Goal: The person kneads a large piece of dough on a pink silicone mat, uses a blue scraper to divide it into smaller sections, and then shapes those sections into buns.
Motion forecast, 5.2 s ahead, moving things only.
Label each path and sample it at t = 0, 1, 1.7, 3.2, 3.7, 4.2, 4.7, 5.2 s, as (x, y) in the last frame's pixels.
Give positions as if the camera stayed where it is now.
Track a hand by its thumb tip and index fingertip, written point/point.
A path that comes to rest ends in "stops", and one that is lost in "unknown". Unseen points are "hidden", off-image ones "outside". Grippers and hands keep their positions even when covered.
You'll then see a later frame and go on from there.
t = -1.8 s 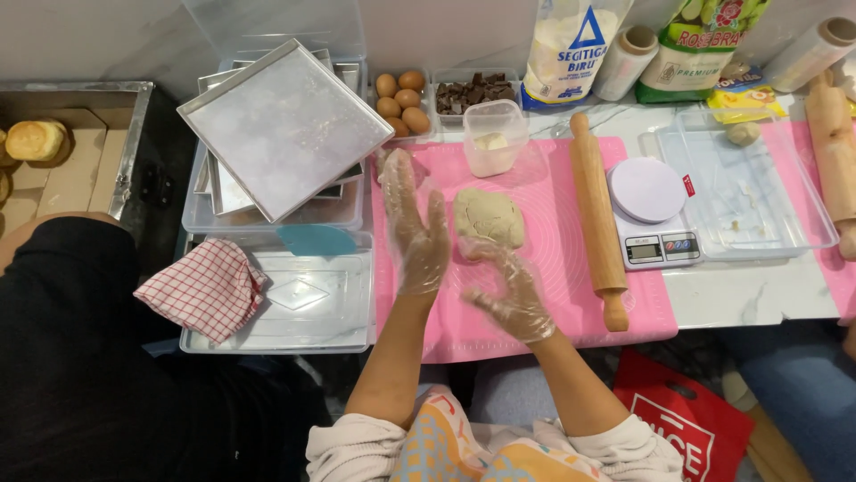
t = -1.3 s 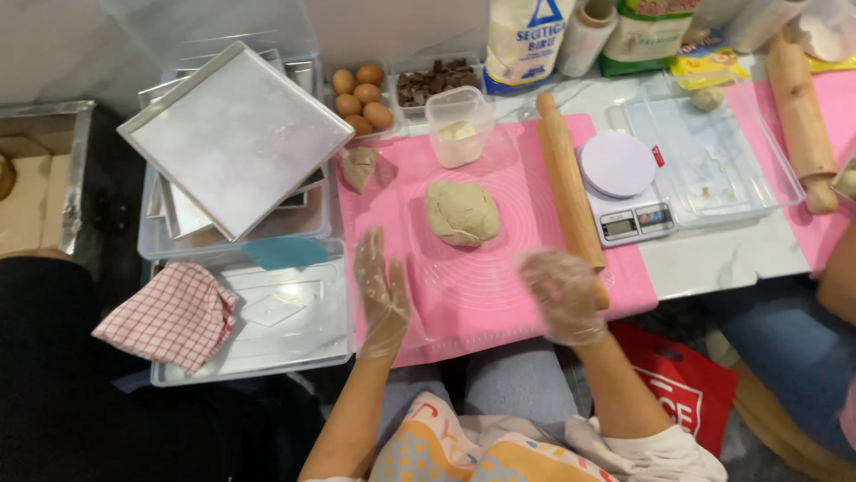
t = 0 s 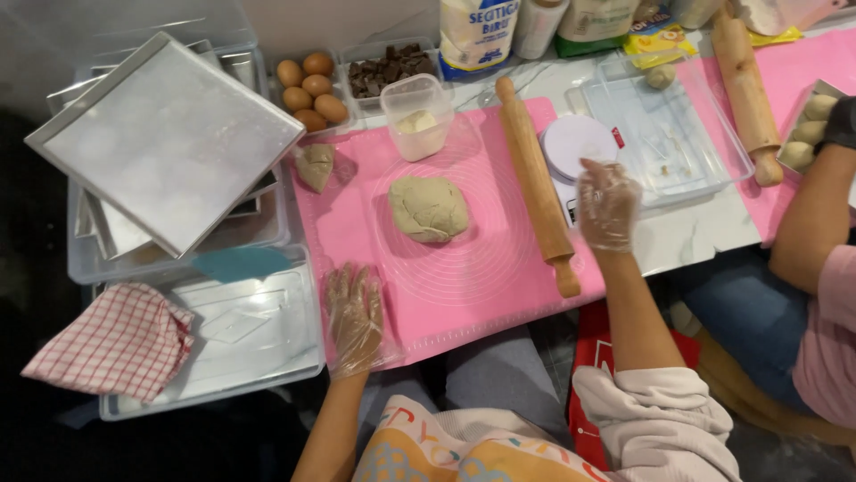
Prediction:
large lump of dough: (428, 209) (418, 194) (406, 222) (406, 222) (406, 222) (406, 222) (420, 207) (420, 210)
blue plastic dough scraper: (241, 262) (241, 262) (241, 262) (216, 264) (337, 227) (444, 193) (471, 170) (460, 172)
left hand: (376, 286)/(364, 267) (373, 288)/(356, 266) (386, 258)/(356, 236) (268, 250)/(266, 235) (240, 274)/(245, 282) (429, 202)/(422, 197) (439, 226)/(430, 172) (437, 214)/(431, 184)
right hand: (589, 174)/(579, 163) (403, 179)/(417, 175) (470, 186)/(471, 170) (455, 154)/(471, 141) (482, 154)/(486, 150) (444, 198)/(446, 193) (463, 164)/(470, 118) (449, 172)/(455, 148)

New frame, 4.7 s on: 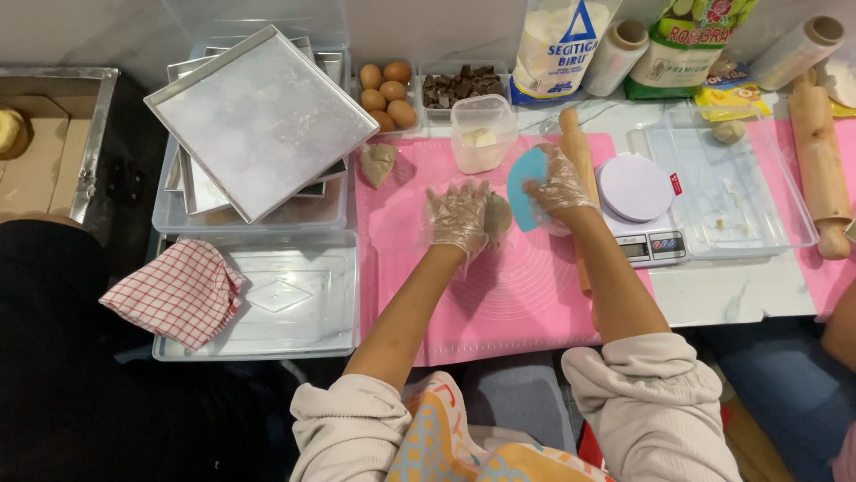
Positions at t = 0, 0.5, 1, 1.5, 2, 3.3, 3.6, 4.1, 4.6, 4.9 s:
blue plastic dough scraper: (528, 189) (514, 190) (505, 197) (503, 200) (507, 202) (507, 203) (543, 200) (506, 193) (495, 195) (488, 203)
short slice of dough: hidden hidden hidden hidden (494, 227) hidden hidden hidden hidden (537, 204)
left hand: (488, 237)/(487, 185) (488, 226)/(487, 196) (485, 219)/(488, 196) (494, 240)/(485, 199) (486, 239)/(484, 197) (487, 254)/(474, 203) (492, 256)/(471, 203) (450, 213)/(443, 188) (477, 220)/(462, 198) (478, 221)/(465, 198)
right hand: (525, 181)/(538, 139) (507, 187)/(515, 166) (491, 194)/(503, 167) (494, 192)/(509, 171) (497, 192)/(520, 167) (503, 204)/(512, 183) (533, 198)/(557, 147) (496, 189)/(519, 172) (474, 192)/(497, 185) (484, 195)/(489, 191)

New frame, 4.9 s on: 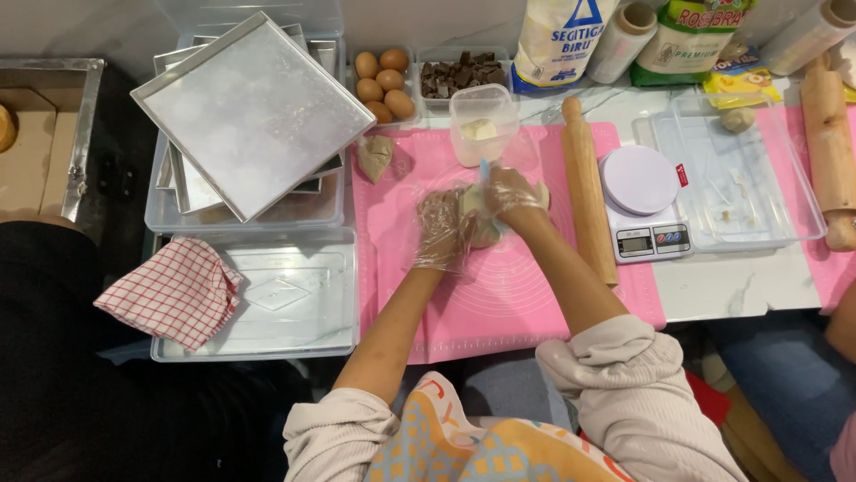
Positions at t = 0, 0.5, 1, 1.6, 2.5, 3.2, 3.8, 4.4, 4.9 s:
blue plastic dough scraper: (488, 194) (501, 191) (492, 191) (505, 211) (509, 210) (487, 183) (482, 185) (530, 178) (531, 195)
slice of dough: hidden hidden hidden hidden hidden (494, 226) (493, 228) (535, 221) (533, 230)
left hand: (478, 214)/(464, 190) (475, 214)/(461, 189) (484, 209)/(465, 187) (484, 216)/(463, 191) (483, 227)/(458, 194) (467, 210)/(449, 190) (462, 209)/(450, 193) (475, 227)/(452, 194) (454, 220)/(450, 189)
right hand: (485, 188)/(490, 183) (496, 184)/(512, 170) (490, 175)/(494, 185) (501, 194)/(515, 183) (502, 194)/(521, 182) (479, 176)/(488, 172) (475, 180)/(483, 170) (547, 207)/(537, 173) (549, 124)/(555, 114)

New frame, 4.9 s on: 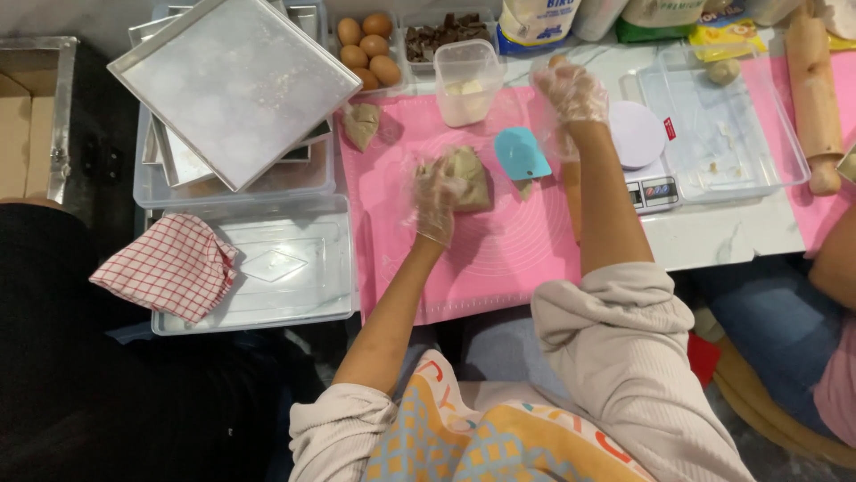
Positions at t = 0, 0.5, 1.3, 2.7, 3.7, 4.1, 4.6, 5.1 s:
blue plastic dough scraper: (522, 154) (522, 154) (522, 154) (522, 154) (519, 154) (508, 140) (481, 153) (463, 148)
left hand: (449, 183)/(444, 154) (317, 161)/(369, 112) (470, 210)/(495, 202) (600, 394)/(629, 362) (448, 178)/(441, 160) (469, 171)/(455, 156) stops
right hand: (539, 81)/(545, 72) (453, 188)/(455, 164) (641, 59)/(597, 43) (590, 61)/(580, 27) (503, 164)/(543, 105) (503, 142)/(520, 119) (470, 136)/(480, 136) (464, 152)/(466, 139)

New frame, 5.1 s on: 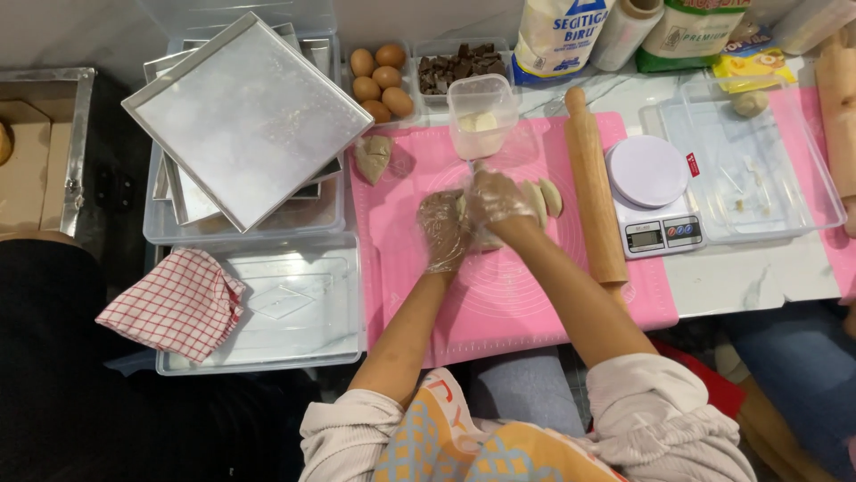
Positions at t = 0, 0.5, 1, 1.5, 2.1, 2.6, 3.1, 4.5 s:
blue plastic dough scraper: (473, 185) (476, 191) (499, 204) (476, 211) (493, 216) (513, 201) (480, 182) (503, 187)
right hand: (474, 190)/(477, 174) (480, 186)/(486, 174) (494, 196)/(511, 179) (495, 218)/(497, 194) (489, 209)/(497, 190) (509, 185)/(522, 176) (470, 172)/(476, 167) (496, 179)/(518, 164)

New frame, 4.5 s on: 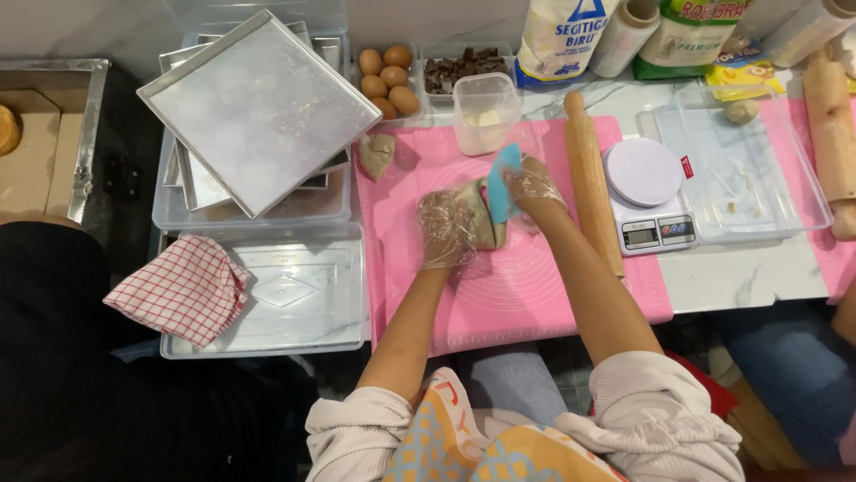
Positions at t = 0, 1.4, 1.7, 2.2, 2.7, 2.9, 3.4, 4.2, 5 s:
large lump of dough: (463, 217) (464, 218) (462, 220) (463, 218) (462, 219) (464, 217) (468, 217) (463, 254) (463, 258)
blue plastic dough scraper: (503, 183) (516, 212) (486, 180) (513, 173) (508, 218) (510, 216) (517, 215) (478, 217) (466, 235)
long slice of dough: (498, 228) (500, 193) (508, 215) (516, 212) stops
left hand: (465, 204)/(459, 199) (463, 208)/(460, 201) (465, 208)/(460, 202) (431, 189)/(443, 177) (447, 207)/(425, 201) (459, 208)/(437, 202) (464, 207)/(437, 204) (464, 240)/(453, 229) (465, 248)/(457, 241)
right hand: (497, 176)/(517, 162) (513, 199)/(526, 187) (485, 171)/(497, 162) (513, 161)/(524, 151) (507, 211)/(525, 195) (509, 205)/(526, 192) (509, 209)/(531, 198) (465, 203)/(479, 166) (451, 219)/(453, 184)

